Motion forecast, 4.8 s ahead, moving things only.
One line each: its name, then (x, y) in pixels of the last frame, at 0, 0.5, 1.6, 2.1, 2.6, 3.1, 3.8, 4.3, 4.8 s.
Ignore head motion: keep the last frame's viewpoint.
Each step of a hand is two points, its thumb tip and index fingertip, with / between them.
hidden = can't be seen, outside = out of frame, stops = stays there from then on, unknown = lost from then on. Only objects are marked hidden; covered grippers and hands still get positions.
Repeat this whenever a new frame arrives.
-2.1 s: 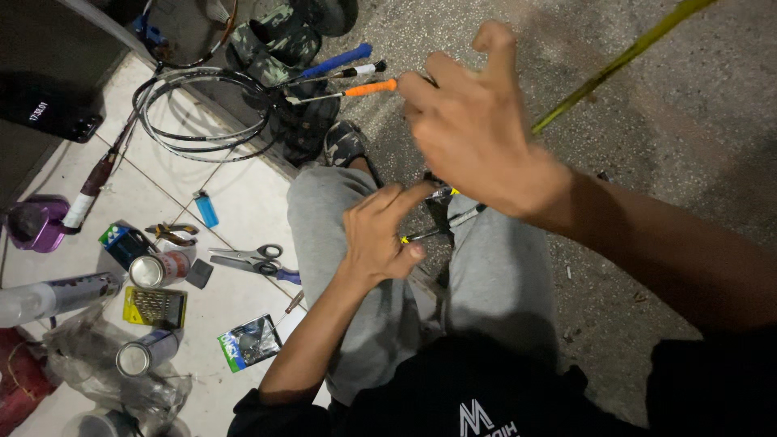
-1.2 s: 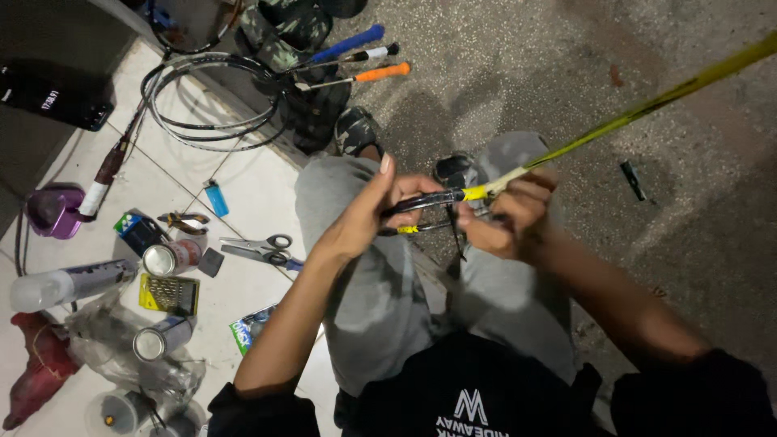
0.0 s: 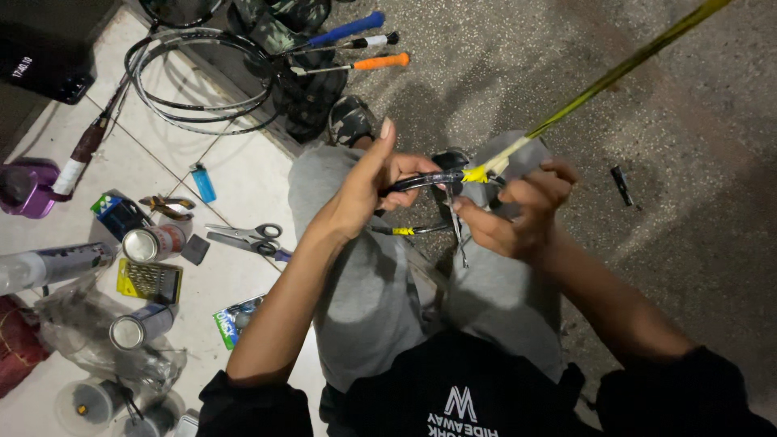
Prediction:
yellow and black badminton racket: (532, 136) (534, 133) (537, 137) (543, 146) (539, 156) (580, 142) (541, 159) (538, 155) (534, 161)
thin black fibre strip: (456, 225) (454, 218) (463, 229) (466, 229) (476, 190) (459, 167) hidden hidden (449, 216)
left hand: (386, 131)/(444, 185) (388, 127)/(448, 185) (392, 128)/(449, 187) (396, 131)/(453, 190) (411, 215)/(444, 152) (440, 283)/(459, 198) (442, 259)/(454, 189) (386, 176)/(453, 188) (380, 172)/(451, 188)
right hand: (469, 208)/(462, 216) (459, 209)/(456, 221) (469, 229)/(477, 243) (461, 217)/(457, 225) (487, 163)/(515, 163) (470, 153)/(463, 146) (520, 168)/(587, 144) (467, 198)/(462, 211) (467, 218)/(454, 208)

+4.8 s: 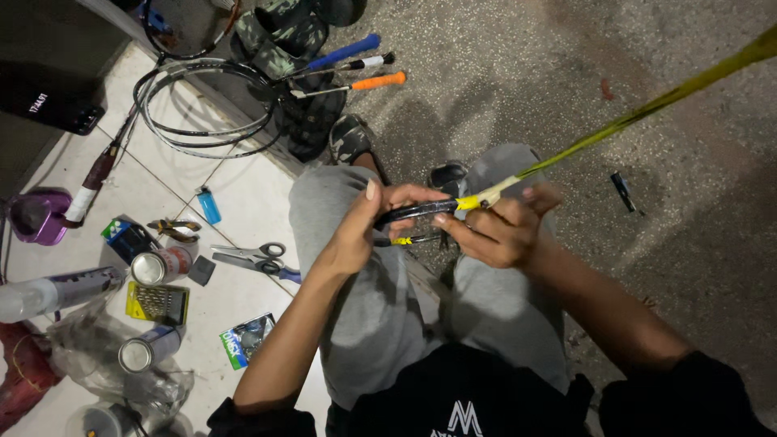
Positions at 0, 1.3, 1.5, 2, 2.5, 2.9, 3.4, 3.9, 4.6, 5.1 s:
yellow and black badminton racket: (522, 175) (520, 181) (520, 180) (542, 175) (532, 184) (516, 127) (517, 113) (516, 113) (518, 128) (518, 137)
thin black fibre strip: (444, 231) (444, 188) (446, 187) hidden hidden hidden hidden hidden hidden hidden
left hand: (373, 192)/(445, 203) (428, 295)/(449, 216) (439, 294)/(452, 210) (396, 252)/(451, 211) (370, 184)/(441, 213) (371, 148)/(424, 219) (434, 209)/(437, 205) (427, 200)/(438, 196) (427, 204)/(422, 201) (422, 190)/(421, 189)
right hand: (462, 232)/(448, 223) (456, 177)/(454, 173) (449, 171)/(447, 170) (486, 189)/(499, 161) (520, 205)/(508, 157) (504, 143)/(471, 152) (511, 129)/(473, 145) (513, 128)/(475, 141) (510, 142)/(474, 156) (508, 147)/(478, 171)

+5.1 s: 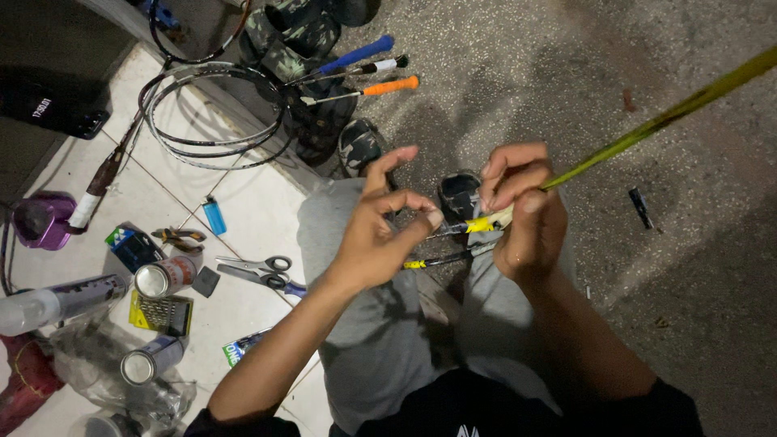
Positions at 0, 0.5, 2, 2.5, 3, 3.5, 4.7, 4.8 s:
yellow and black badminton racket: (546, 185) (554, 222) (556, 225) (555, 225) (560, 230) (558, 236) (565, 232) (565, 233)
left hand: (436, 224)/(434, 223) (433, 218)/(435, 214) (430, 335)/(445, 260) (443, 349)/(460, 290) (404, 254)/(458, 252) (445, 183)/(466, 273) (440, 351)/(467, 266) (442, 337)/(464, 251)
right hand: (537, 197)/(500, 215) (556, 229)/(507, 238) (562, 240)/(513, 243) (561, 239)/(514, 241) (559, 247)/(513, 248) stops

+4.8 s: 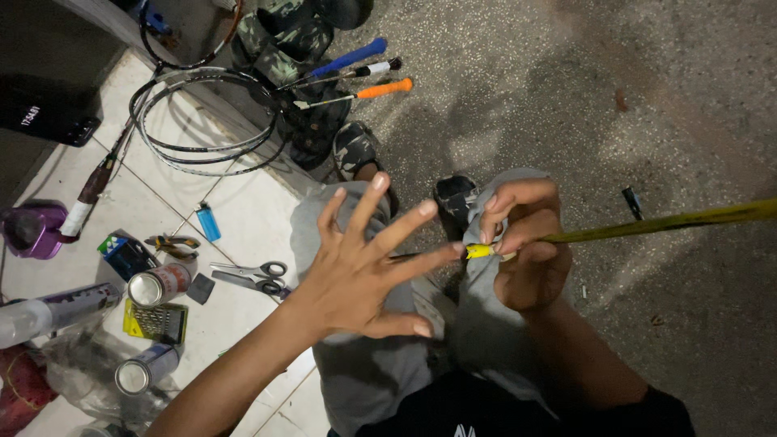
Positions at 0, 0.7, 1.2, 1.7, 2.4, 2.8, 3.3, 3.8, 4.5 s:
left hand: (434, 342)/(456, 256) (436, 352)/(457, 267) (415, 193)/(453, 258) (425, 253)/(463, 234) (425, 348)/(438, 281) (403, 340)/(430, 265) (416, 176)/(441, 265) (406, 305)/(449, 237) (392, 196)/(443, 268)
right hand: (550, 256)/(503, 255) (553, 255)/(503, 254) (545, 258)/(504, 264) (557, 258)/(504, 257) (551, 254)/(504, 254) (551, 260)/(505, 258) (532, 256)/(506, 265) (548, 258)/(507, 261) (541, 262)/(504, 266)

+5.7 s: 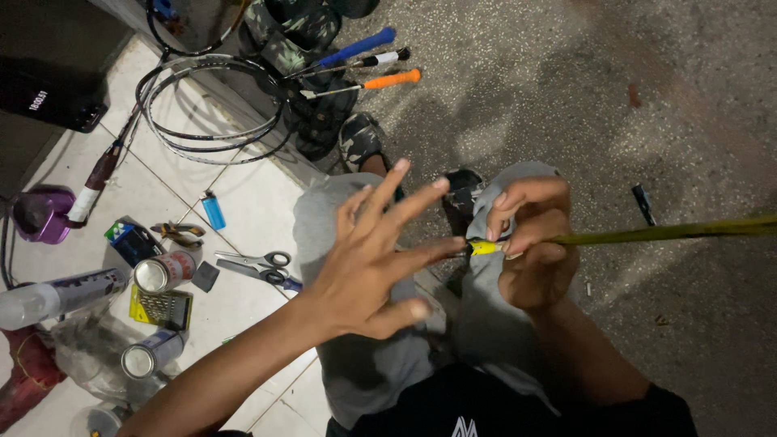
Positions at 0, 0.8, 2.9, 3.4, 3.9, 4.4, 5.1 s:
yellow and black badminton racket: (559, 240) (558, 243) (542, 265) stops
left hand: (431, 322)/(461, 253) (425, 219)/(462, 253) (340, 388)/(393, 294) (192, 380)/(218, 378) outside outside outside
right hand: (561, 258)/(511, 253) (557, 259)/(509, 257) (372, 380)/(362, 296) (200, 305)/(193, 246) (258, 261)/(243, 226) unknown

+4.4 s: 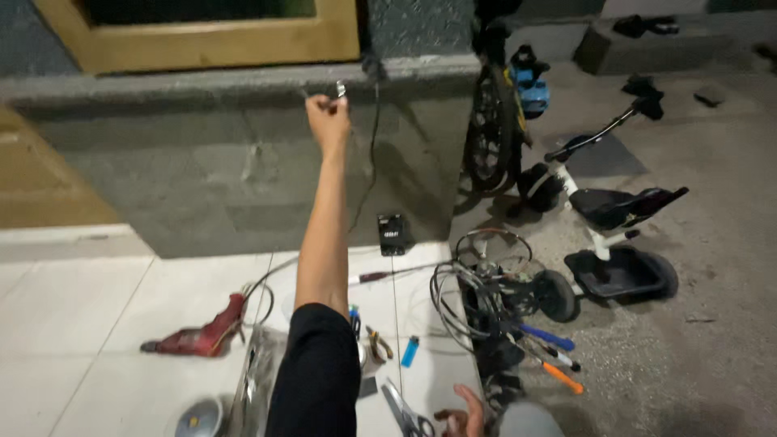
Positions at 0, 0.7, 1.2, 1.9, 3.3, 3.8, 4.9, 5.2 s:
strip of clear tape: (340, 92) (567, 324) outside outside outside outside outside outside
left hand: (345, 97)/(332, 100) (530, 365)/(527, 346) outside outside outside outside outside outside

